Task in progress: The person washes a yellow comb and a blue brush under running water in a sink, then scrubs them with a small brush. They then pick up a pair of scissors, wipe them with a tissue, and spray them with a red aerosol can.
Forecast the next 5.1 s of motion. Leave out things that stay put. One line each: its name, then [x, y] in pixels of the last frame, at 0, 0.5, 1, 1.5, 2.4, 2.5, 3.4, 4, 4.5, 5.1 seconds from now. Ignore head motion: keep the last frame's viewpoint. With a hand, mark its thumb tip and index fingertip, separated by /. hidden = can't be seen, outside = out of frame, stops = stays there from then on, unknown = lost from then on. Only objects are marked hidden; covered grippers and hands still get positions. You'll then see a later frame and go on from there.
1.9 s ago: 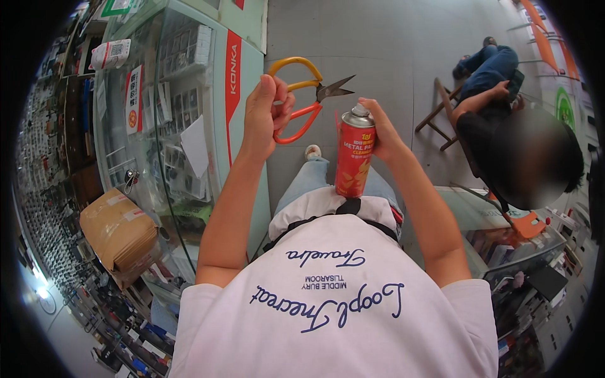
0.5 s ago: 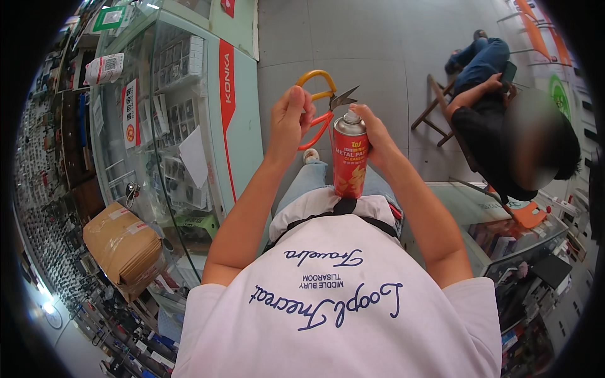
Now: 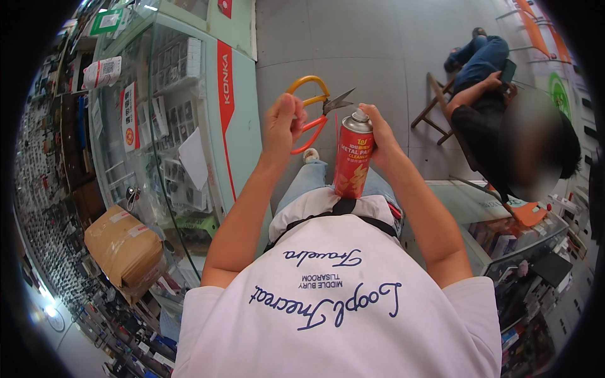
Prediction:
large scissors with yellow and orange handles: [320, 110] [296, 107] [211, 143] [214, 322] [255, 362] [253, 361] [225, 357] [273, 332] [315, 305] [315, 278]
red aerosol can: [354, 156] [358, 153] [318, 179] [208, 227] [179, 324] stops
crumpled white tissue: hidden hidden hidden hidden [204, 315] [204, 315] [237, 354] [287, 338] [334, 313] [328, 287]
left hand: [283, 94]/[298, 115] [233, 103]/[256, 119] [173, 181]/[197, 176] [217, 339]/[225, 334] outside/[274, 375] outside/[273, 375] [233, 370]/[237, 367] [265, 340]/[261, 325] [300, 307]/[307, 308] [301, 279]/[308, 283]
right hand: [363, 104]/[354, 113] [368, 105]/[355, 114] [320, 177]/[309, 160] [180, 230]/[158, 196] [172, 338]/[163, 332] [173, 336]/[164, 329] [234, 352]/[230, 348] [286, 337]/[282, 331] [339, 312]/[334, 304] [338, 284]/[332, 277]

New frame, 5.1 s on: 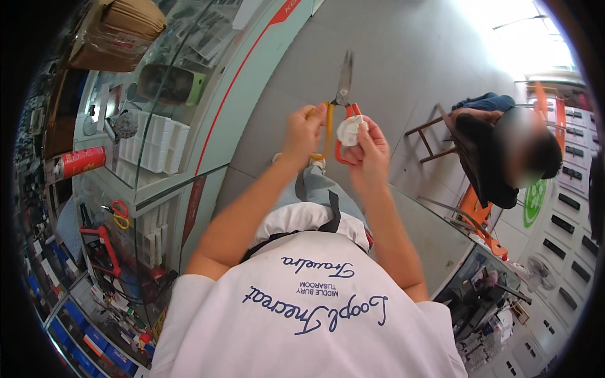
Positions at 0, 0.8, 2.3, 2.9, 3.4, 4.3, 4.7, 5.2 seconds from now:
large scissors with yellow and orange handles: [341, 110] [347, 84] [321, 49] [328, 92] [304, 102] [88, 238] [86, 239] [83, 241]
crumpled white tissue: [351, 130] [356, 109] [378, 105] [349, 138] hidden hidden [113, 168] [113, 168]
left hand: [321, 104]/[319, 123] [325, 87]/[324, 100] [315, 65]/[308, 73] [301, 103]/[287, 78] [269, 98]/[272, 115] [92, 258]/[98, 253] [90, 260]/[95, 256] [87, 259]/[92, 255]
right hand: [370, 124]/[362, 118] [374, 105]/[366, 96] [388, 101]/[379, 87] [337, 104]/[322, 106] [337, 107]/[332, 123] [118, 166]/[111, 160] [70, 174]/[63, 137] [70, 171]/[51, 161]

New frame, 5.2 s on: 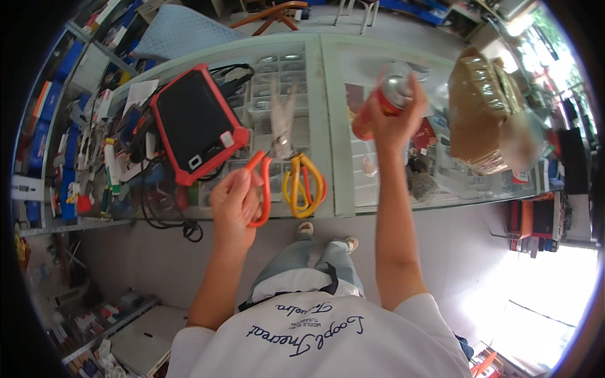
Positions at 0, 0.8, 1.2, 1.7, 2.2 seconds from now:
large scissors with yellow and orange handles: [282, 157] [479, 275] [477, 307] [472, 315] [469, 316]
red aerosol can: [380, 106] [447, 303] [448, 326] [444, 333] [443, 337]
left hand: [242, 169]/[258, 183] [483, 262]/[471, 267] [484, 297]/[474, 299] [480, 305]/[471, 307] [476, 306]/[468, 309]
right hand: [375, 97]/[417, 77] [462, 292]/[480, 286] [466, 317]/[479, 313] [465, 324]/[474, 321] [464, 327]/[473, 322]

